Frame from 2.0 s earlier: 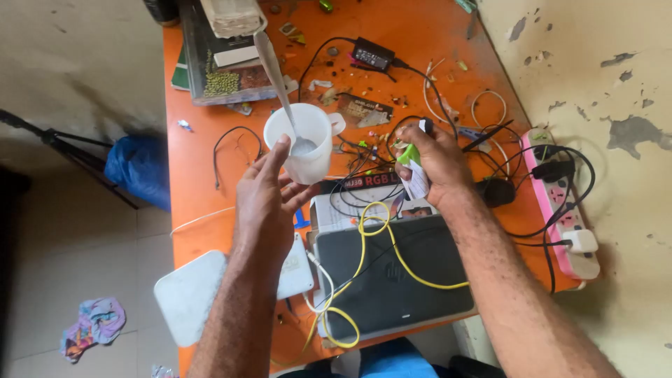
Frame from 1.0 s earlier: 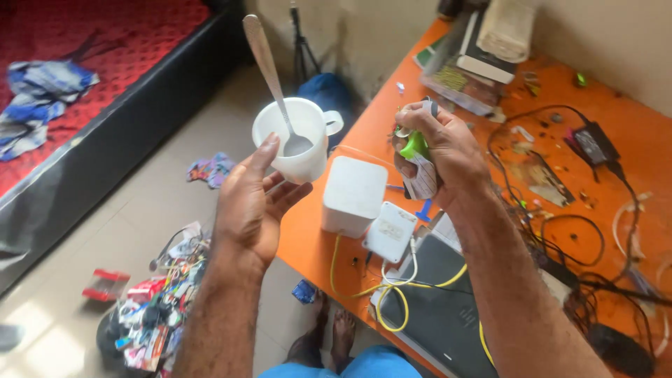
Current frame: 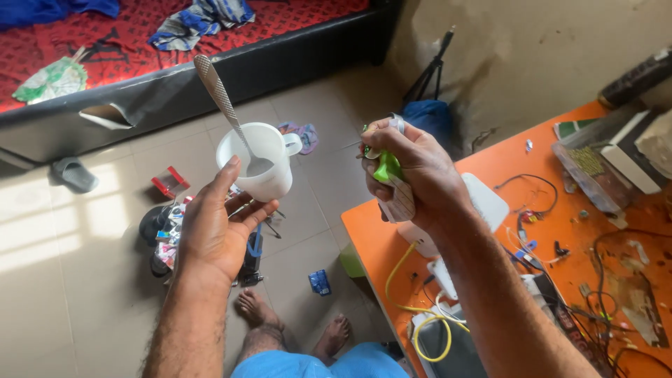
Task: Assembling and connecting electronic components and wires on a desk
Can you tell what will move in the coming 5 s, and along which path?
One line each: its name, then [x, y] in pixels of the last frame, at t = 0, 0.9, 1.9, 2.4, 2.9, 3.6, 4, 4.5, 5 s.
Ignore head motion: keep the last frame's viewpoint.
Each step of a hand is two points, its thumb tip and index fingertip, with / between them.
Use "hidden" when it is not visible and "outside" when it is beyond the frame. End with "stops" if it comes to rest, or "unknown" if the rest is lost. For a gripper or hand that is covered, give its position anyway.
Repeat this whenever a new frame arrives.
white plastic cup with spoon: [255, 161] [187, 138] [212, 167] [210, 177] [217, 172] [215, 172] [218, 174] [224, 171] [253, 161]
bunch of green and white wrappers: [391, 178] [246, 107] [244, 124] [233, 142] [224, 149] [204, 141] [193, 136] stops
left hand: [231, 165]/[244, 164] [143, 114]/[152, 120] [196, 143]/[188, 142] [195, 158]/[184, 159] [195, 157]/[190, 156] [192, 155]/[188, 156] [196, 156]/[192, 157] [203, 152]/[199, 151] [221, 143]/[217, 144]
right hand: [371, 134]/[372, 140] [241, 91]/[246, 95] [236, 119]/[237, 119] [226, 138]/[229, 140] [221, 146]/[222, 148] [216, 147]/[218, 152] [216, 142]/[220, 147] [210, 143]/[218, 145] [241, 142]/[245, 141]

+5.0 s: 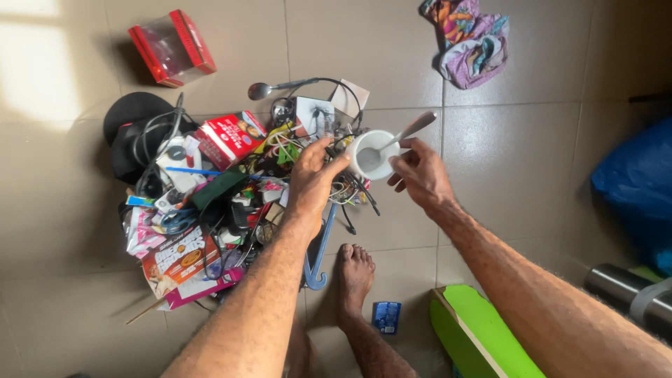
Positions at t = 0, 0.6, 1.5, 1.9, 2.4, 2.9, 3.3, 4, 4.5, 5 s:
white plastic cup with spoon: [375, 154] [414, 172] [403, 181] [403, 181] [403, 181] [403, 181] [403, 181] [403, 181] [403, 181] hidden
left hand: [346, 159]/[328, 138] [368, 173]/[356, 157] [482, 281]/[478, 236] [458, 315]/[416, 267] unknown
right hand: [392, 159]/[397, 149] [422, 187]/[431, 182] [461, 223]/[410, 198] outside outside unknown

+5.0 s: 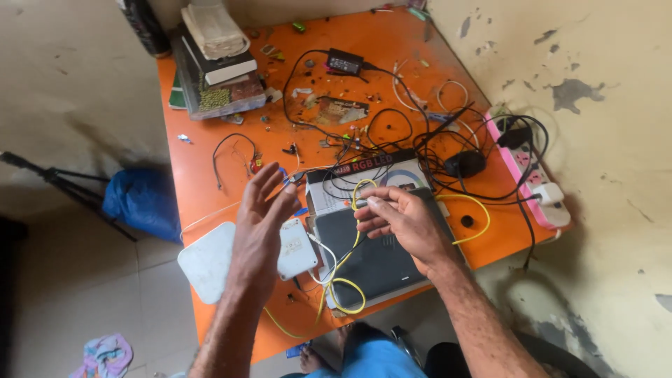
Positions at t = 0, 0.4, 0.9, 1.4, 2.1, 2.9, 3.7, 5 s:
white USB cable: [448, 102] [448, 102] [448, 102] [448, 102] [448, 102] [441, 102] [382, 51] [330, 85]
blue and clear plastic wrapper: [439, 118] [439, 118] [439, 118] [439, 118] [439, 118] [439, 118] [439, 118] [418, 96]
left hand: [288, 188]/[277, 165] [312, 186]/[305, 163] [381, 122]/[369, 113] [394, 76]/[382, 77] [403, 61]/[396, 62] [406, 62]/[401, 63] [407, 24]/[412, 32] [352, 56]/[355, 61]
right hand: [374, 202]/[364, 199] [410, 215]/[400, 211] [456, 140]/[444, 140] [453, 96]/[444, 101] [437, 84]/[437, 87] [426, 86]/[443, 82] [417, 30]/[409, 36] [425, 98]/[430, 94]

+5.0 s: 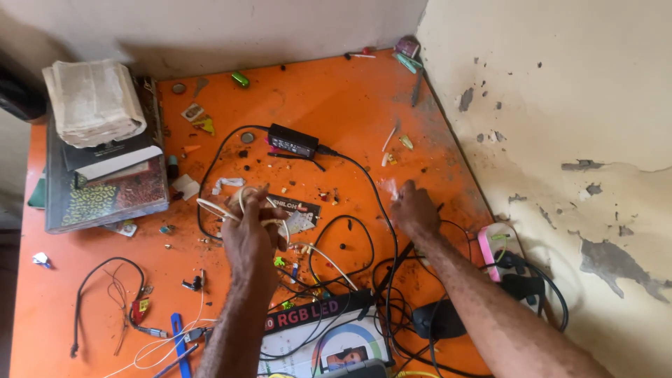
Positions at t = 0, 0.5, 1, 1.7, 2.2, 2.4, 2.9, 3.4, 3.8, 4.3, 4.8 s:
white USB cable: [239, 207] [250, 207] [222, 234] [206, 245] [186, 204] [188, 199] [207, 165] [215, 86] [288, 57] [318, 60] [340, 64]
blue and clear plastic wrapper: [391, 190] [318, 205] [261, 248] [193, 222] [206, 197] hidden hidden hidden [311, 86] [342, 89] [331, 92]
crumpled white scrap: [227, 184] [227, 184] [227, 184] [227, 184] [223, 172] [227, 174] [213, 142] [227, 61] [297, 27] [335, 41] [358, 49]
left hand: [257, 193]/[266, 193] [278, 203]/[296, 209] [247, 227]/[256, 234] [165, 198]/[168, 198] [182, 174]/[184, 173] [200, 172]/[202, 167] [222, 130]/[235, 142] [245, 60]/[247, 58] [313, 28]/[309, 24] [348, 39]/[346, 37] [368, 45]/[367, 45]
right hand: [398, 201]/[406, 195] [310, 211]/[316, 195] [293, 220]/[284, 207] [252, 179]/[250, 172] [221, 172]/[221, 160] [225, 170]/[232, 166] [229, 134]/[233, 136] [345, 81]/[344, 80] [392, 59]/[398, 51] [400, 62]/[405, 39] [397, 57]/[400, 36]

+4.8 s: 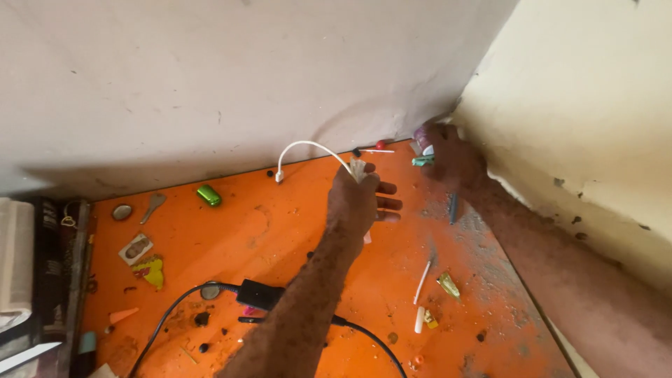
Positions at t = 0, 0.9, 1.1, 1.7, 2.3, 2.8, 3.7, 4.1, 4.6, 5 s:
white USB cable: [336, 158] [252, 202] [246, 202] [195, 209] [162, 233] [163, 255] [152, 320] [173, 343] [160, 368] outside
blue and clear plastic wrapper: [313, 243] [284, 245] [281, 239] [233, 264] [184, 271] [166, 248] [166, 324] hidden hidden hidden
crumpled white scrap: [358, 168] [257, 191] [256, 194] [205, 193] hidden hidden hidden hidden hidden hidden
small purple round container: [424, 136] hidden hidden [238, 215] hidden hidden hidden [167, 317] [140, 343] outside
teal clothes peg: [422, 161] [403, 166] [380, 190] hidden hidden hidden hidden [198, 358] outside outside
yellow plastic scrap: [151, 273] [151, 273] [151, 273] [151, 273] [151, 273] [168, 261] [186, 292] [226, 297] [230, 327] [151, 351]
left hand: [373, 176]/[371, 169] [273, 198]/[274, 191] [274, 201]/[274, 195] [209, 198]/[215, 195] [158, 204]/[186, 209] [136, 286]/[83, 250] [128, 327]/[131, 313] [156, 348]/[147, 329] outside/[110, 351] outside
right hand: [423, 164]/[428, 130] [401, 175]/[401, 152] [373, 172]/[375, 150] [212, 221]/[211, 200] [145, 249]/[153, 230] [146, 271]/[161, 235] [141, 359]/[157, 318] [157, 352]/[166, 321] [116, 373]/[127, 352] outside

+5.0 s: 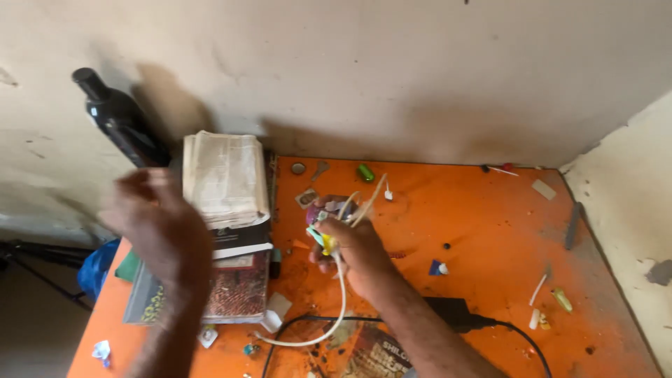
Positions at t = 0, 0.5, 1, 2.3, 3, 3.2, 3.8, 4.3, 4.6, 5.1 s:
white USB cable: [344, 226] [284, 211] [279, 217] [319, 175] [356, 150] [383, 146] [370, 145] [372, 143] [371, 146] [404, 183]
small purple round container: [315, 215] hidden hidden [298, 178] hidden hidden hidden hidden hidden hidden
teal clothes peg: [316, 236] hidden hidden hidden hidden hidden hidden hidden hidden [371, 196]
yellow plastic scrap: [328, 244] [278, 239] [282, 244] [317, 203] [348, 188] [375, 183] [366, 179] [361, 180] [357, 185] [380, 210]
stack of books: [220, 226] [215, 224] [217, 222] [217, 200] stops
shiny green cap: [365, 172] [365, 172] [365, 172] [365, 172] [365, 172] [365, 172] [365, 172] [365, 172] [339, 153] [356, 169]
left hand: [173, 180]/[167, 184] [128, 215]/[130, 221] [139, 233]/[131, 230] [196, 168]/[192, 154] [325, 165]/[315, 150] [322, 170]/[315, 150] [314, 157]/[313, 154] [323, 143]/[325, 138] [334, 152]/[333, 145] [350, 178]/[349, 165]
right hand: [320, 223]/[318, 210] [258, 223]/[268, 208] [258, 227]/[261, 223] [299, 186]/[306, 172] [341, 159]/[344, 155] [370, 152]/[374, 153] [356, 153]/[353, 134] [350, 155]/[347, 136] [350, 159]/[347, 140] [383, 185]/[382, 164]

